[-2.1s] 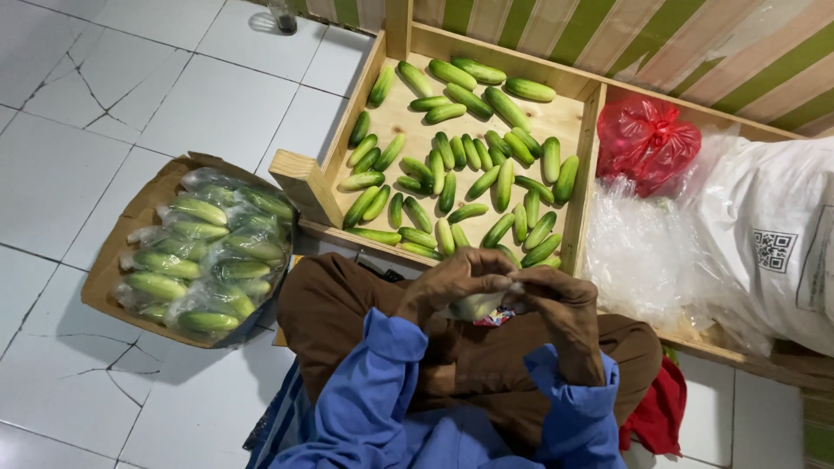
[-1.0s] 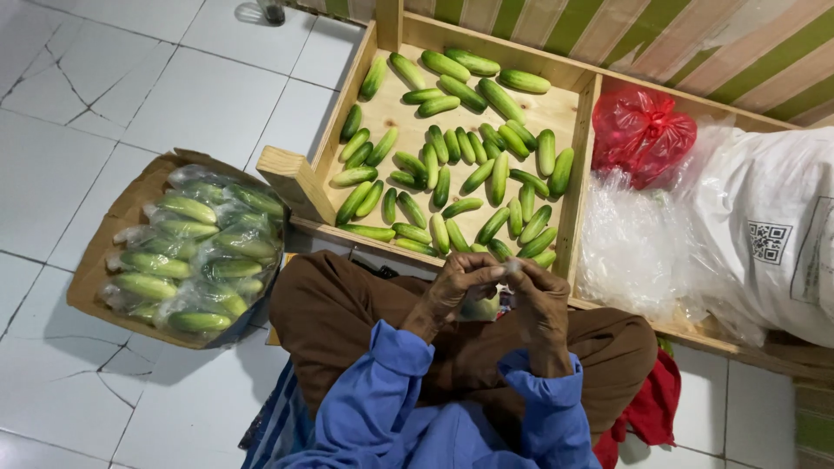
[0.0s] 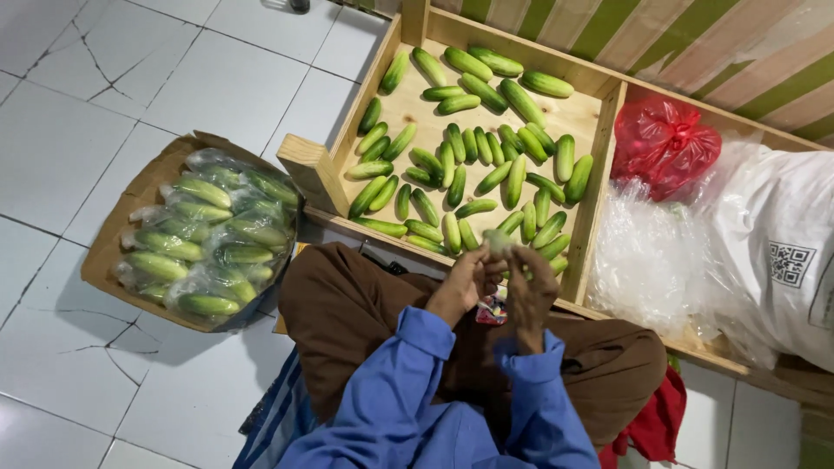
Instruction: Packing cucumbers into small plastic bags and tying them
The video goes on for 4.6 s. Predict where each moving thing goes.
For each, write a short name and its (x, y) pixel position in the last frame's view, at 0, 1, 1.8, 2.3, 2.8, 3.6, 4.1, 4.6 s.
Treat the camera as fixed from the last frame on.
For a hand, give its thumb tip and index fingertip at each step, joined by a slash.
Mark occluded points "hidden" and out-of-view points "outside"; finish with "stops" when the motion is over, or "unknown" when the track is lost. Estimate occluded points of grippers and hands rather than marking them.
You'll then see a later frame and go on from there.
cucumber in a small clear bag: (496, 250) (481, 258) stops
left hand: (489, 243)/(503, 256) (474, 255)/(482, 248) (477, 253)/(482, 247) (483, 261)/(485, 247) (479, 255)/(480, 250) (478, 247)/(476, 249) (478, 243)/(474, 244) (483, 251)/(481, 245)
right hand: (503, 283)/(511, 267) (485, 263)/(481, 257) (488, 258)/(485, 248) (484, 258)/(482, 260) (480, 266)/(481, 263) (496, 257)/(487, 258) (488, 264)/(491, 253) (482, 260)/(485, 253)

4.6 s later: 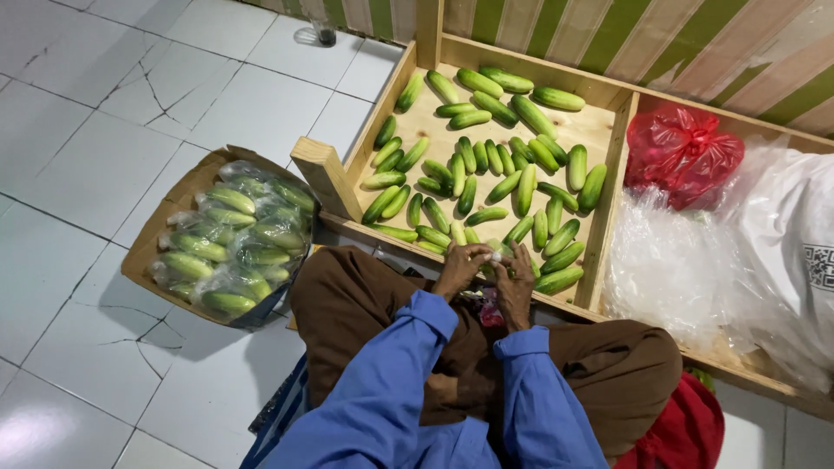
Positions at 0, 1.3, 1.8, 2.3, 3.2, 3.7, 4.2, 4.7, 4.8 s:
cucumber in a small clear bag: (491, 262) (467, 243) (281, 222) (246, 192) (247, 196) (233, 188) (241, 186) stops
left hand: (494, 255)/(492, 250) (447, 235)/(450, 235) (245, 209)/(251, 205) (208, 182)/(212, 186) (211, 195)/(211, 194) (230, 187)/(209, 174) (230, 187)/(213, 176) (295, 222)/(300, 219) (327, 223)/(331, 217)
right hand: (491, 263)/(494, 256) (468, 257)/(483, 230) (296, 240)/(314, 205) (280, 196)/(270, 194) (279, 192)/(256, 208) (284, 193)/(257, 209) (291, 205)/(261, 213) (340, 210)/(307, 215) (366, 214)/(335, 215)

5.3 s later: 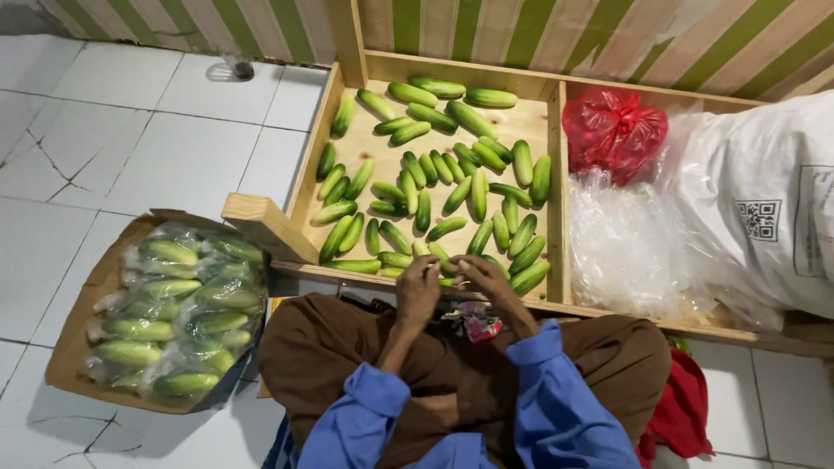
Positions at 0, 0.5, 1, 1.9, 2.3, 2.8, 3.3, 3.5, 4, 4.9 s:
pale green cucumber with a dark tip: (478, 194) (478, 194) (479, 190) (474, 232) (485, 252) (463, 246) (416, 264) (443, 285) (464, 310) (455, 315)
floral cloth: (474, 322) (474, 322) (474, 322) (474, 322) (474, 322) (482, 321) (480, 316) (457, 327) (474, 312) (474, 320)
left hand: (435, 266)/(438, 258) (475, 264)/(475, 236) (478, 262)/(472, 230) (477, 264)/(474, 229) (480, 270)/(489, 244) (474, 247)/(460, 234) (408, 251)/(412, 244) (429, 281)/(428, 269) (467, 316)/(458, 297) (454, 317)/(457, 310)
right hand: (460, 264)/(449, 260) (483, 247)/(492, 228) (468, 213)/(495, 187) (487, 243)/(487, 224) (492, 255)/(496, 242) (465, 338)/(475, 310) (493, 329)/(492, 307) (466, 357)/(472, 323) (466, 359)/(467, 330) (480, 353)/(486, 332)

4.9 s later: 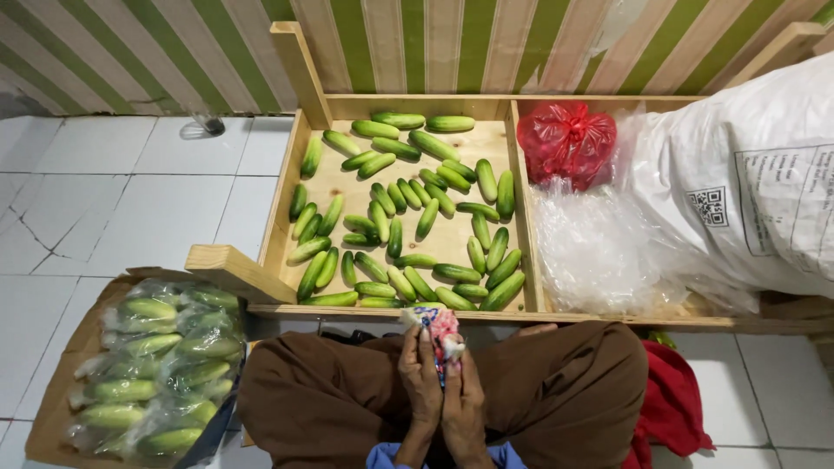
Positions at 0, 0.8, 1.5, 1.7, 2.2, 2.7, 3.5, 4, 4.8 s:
pale green cucumber with a dark tip: (427, 334) (426, 332) (404, 324) (417, 311) (529, 257) (551, 257) (495, 266) (437, 297) (426, 301)
small clear plastic bag: hidden hidden hidden hidden hidden (594, 246) (548, 213) (468, 224) (439, 253)
floral cloth: (438, 336) (451, 354) (442, 344) (448, 356) stops
left hand: (425, 336)/(429, 329) (446, 332)/(418, 319) (399, 305)/(402, 306) (415, 292)/(419, 296) (531, 238)/(532, 244) (555, 236)/(556, 245) (481, 229)/(505, 244) (452, 266)/(457, 271) (433, 279)/(430, 285)
right hand: (454, 369)/(461, 347) (452, 349)/(442, 352) (448, 348)/(453, 334) (463, 332)/(468, 312) (595, 237)/(598, 231) (585, 235)/(590, 225) (547, 254)/(541, 251) (470, 280)/(461, 285) (461, 280)/(458, 279)

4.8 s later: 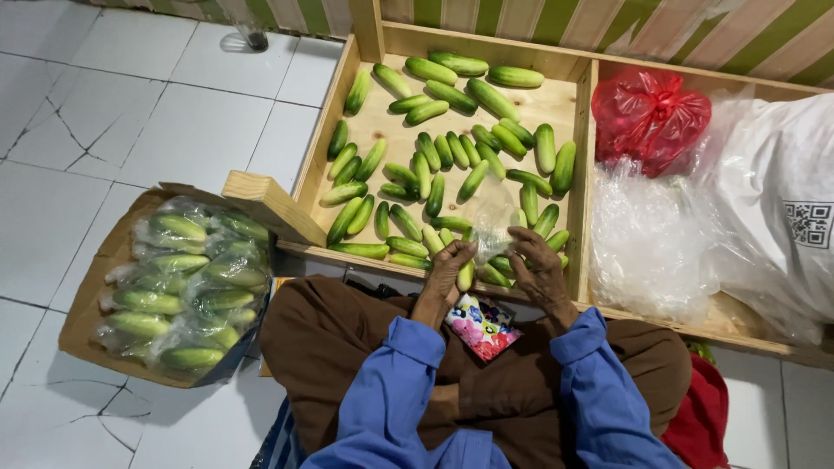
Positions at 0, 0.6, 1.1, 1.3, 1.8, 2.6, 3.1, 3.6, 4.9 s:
pale green cucumber with a dark tip: (467, 266) (463, 264) (477, 258) (483, 253) (500, 238) (498, 252) (491, 251) (486, 255) (478, 267)
small clear plastic bag: (491, 219) (485, 229) (479, 218) (486, 216) (430, 190) (458, 208) (461, 214) (465, 217) (478, 265)
left hand: (479, 245)/(474, 250) (466, 232)/(469, 241) (469, 230)/(470, 228) (467, 226)/(472, 225) (436, 199)/(433, 211) (460, 220)/(458, 232) (472, 231)/(470, 241) (479, 231)/(470, 243) (476, 299)/(470, 273)
right hand: (510, 252)/(508, 250) (510, 247)/(509, 229) (475, 271)/(486, 257) (484, 262)/(493, 246) (535, 229)/(516, 227) (492, 259)/(504, 221) (486, 263)/(496, 237) (489, 268)/(499, 225) (488, 287)/(490, 290)

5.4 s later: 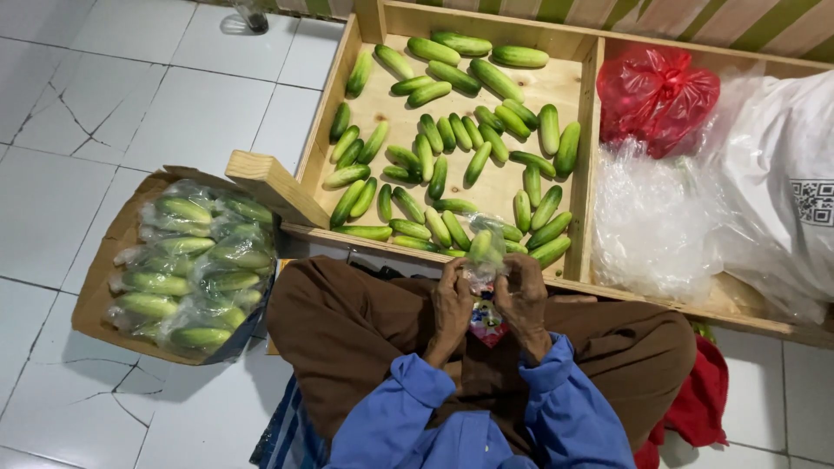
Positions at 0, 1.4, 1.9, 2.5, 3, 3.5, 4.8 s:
pale green cucumber with a dark tip: (482, 250) (492, 264) (487, 259) (493, 257) (495, 256) (493, 253) (498, 261)
small clear plastic bag: (483, 251) (494, 252) (485, 245) (496, 248) (497, 246) (494, 246) (504, 253)
left hand: (465, 278)/(467, 259) (471, 229)/(479, 220) (467, 230)/(468, 218) (480, 234)/(480, 230) (476, 224)/(480, 225) (485, 225)/(476, 225) (511, 241)/(510, 232)
right hand: (505, 270)/(506, 262) (514, 246)/(505, 240) (505, 244)/(507, 245) (526, 243)/(533, 237) (526, 233)/(527, 217) (508, 229)/(511, 220) (519, 229)/(527, 224)

